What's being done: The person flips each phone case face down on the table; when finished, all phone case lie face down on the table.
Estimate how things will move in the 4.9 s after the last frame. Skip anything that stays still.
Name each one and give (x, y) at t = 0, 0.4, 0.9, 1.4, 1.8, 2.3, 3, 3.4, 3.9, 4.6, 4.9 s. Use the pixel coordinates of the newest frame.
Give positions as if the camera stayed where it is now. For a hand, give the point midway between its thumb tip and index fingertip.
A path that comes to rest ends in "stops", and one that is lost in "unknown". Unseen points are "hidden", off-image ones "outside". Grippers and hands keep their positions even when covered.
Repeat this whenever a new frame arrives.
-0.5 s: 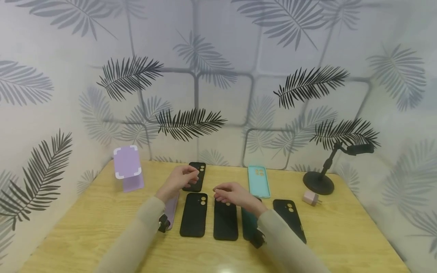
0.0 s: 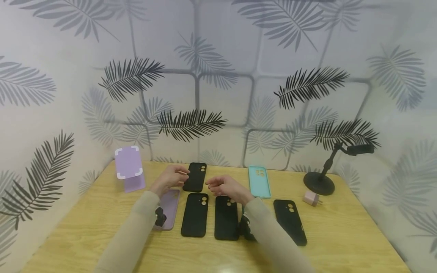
left hand: (192, 172) (189, 176) (190, 172) (195, 168) (199, 168) (202, 168) (201, 173) (197, 174) (193, 174) (190, 173) (188, 172)
right hand: (210, 181) (208, 183) (207, 181) (204, 179) (203, 175) (204, 170) (209, 170) (208, 172) (208, 177) stops

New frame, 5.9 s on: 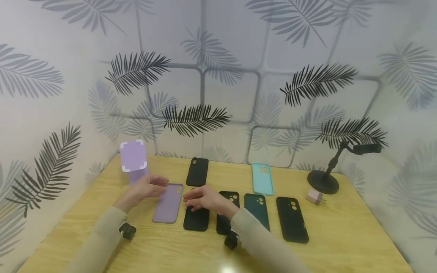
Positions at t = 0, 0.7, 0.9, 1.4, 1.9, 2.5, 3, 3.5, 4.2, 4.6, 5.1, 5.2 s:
lilac phone case: (168, 202) (169, 203) (169, 203) (169, 202) (169, 200) (171, 200) (171, 200) (171, 200) (171, 204) (170, 206) (169, 217) (169, 217)
left hand: (173, 181) (165, 190) (167, 191) (167, 188) (169, 183) (176, 182) (177, 184) (176, 188) (170, 191) (168, 191) (168, 189) (168, 187)
right hand: (190, 194) (184, 199) (184, 200) (183, 200) (179, 200) (174, 196) (173, 194) (178, 191) (182, 196) (181, 201) (183, 198) (184, 197)

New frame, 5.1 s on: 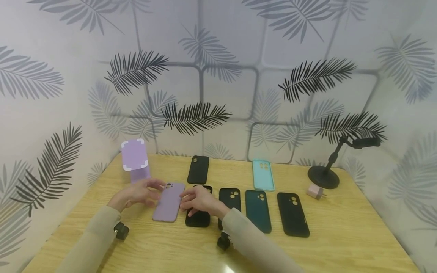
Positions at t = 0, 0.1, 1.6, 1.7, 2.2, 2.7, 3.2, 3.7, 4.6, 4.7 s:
black phone case: (198, 215) (198, 215) (198, 215) (198, 215) (199, 203) (200, 205) (202, 203) (203, 205) (201, 219) (201, 219)
left hand: (169, 187) (169, 185) (195, 192) (195, 191) (198, 183) (203, 184) (204, 189) (202, 191) (198, 190) (199, 188)
right hand: (185, 196) (185, 195) (211, 198) (211, 198) (205, 197) (203, 191) (208, 189) (214, 193) (214, 197) (217, 195)

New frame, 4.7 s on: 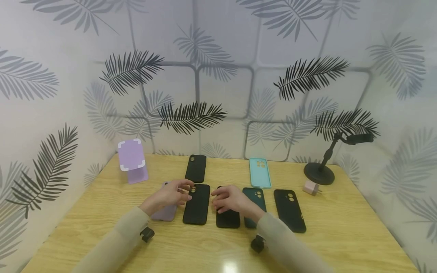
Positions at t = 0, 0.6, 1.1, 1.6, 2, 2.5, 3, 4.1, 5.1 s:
black phone case: (227, 215) (227, 215) (227, 215) (227, 204) (228, 209) (227, 219) (224, 211) (224, 214) (225, 214)
left hand: (196, 187) (210, 187) (220, 192) (220, 190) (220, 190) (222, 188) (225, 188) (224, 194) (222, 193)
right hand: (214, 193) (231, 192) (239, 196) (237, 198) (234, 200) (230, 198) (225, 194) (235, 193) (237, 200)

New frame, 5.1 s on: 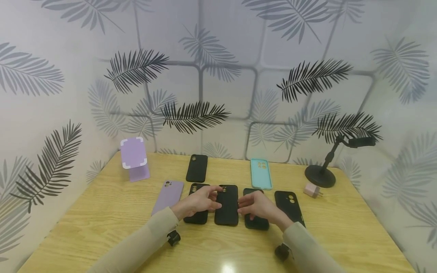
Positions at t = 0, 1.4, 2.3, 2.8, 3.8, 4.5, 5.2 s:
dark teal phone case: (256, 221) (256, 221) (257, 208) (254, 206) (256, 206) (260, 208) (258, 209)
left hand: (223, 192) (243, 193) (247, 191) (247, 189) (256, 193) (253, 197) (250, 195)
right hand: (237, 200) (261, 198) (261, 199) (258, 195) (256, 192) (264, 194) (264, 200)

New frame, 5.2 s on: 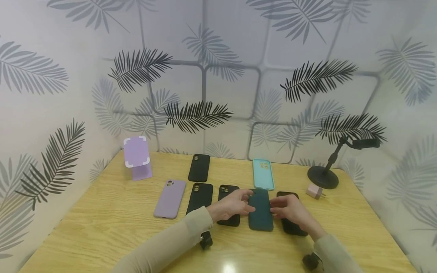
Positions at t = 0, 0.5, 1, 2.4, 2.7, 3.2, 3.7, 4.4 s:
left hand: (253, 196) (252, 192) (255, 181) (253, 173) (254, 172) (260, 171) (265, 175) (260, 175)
right hand: (266, 200) (267, 197) (266, 187) (270, 179) (267, 177) (265, 169) (267, 167) (274, 173)

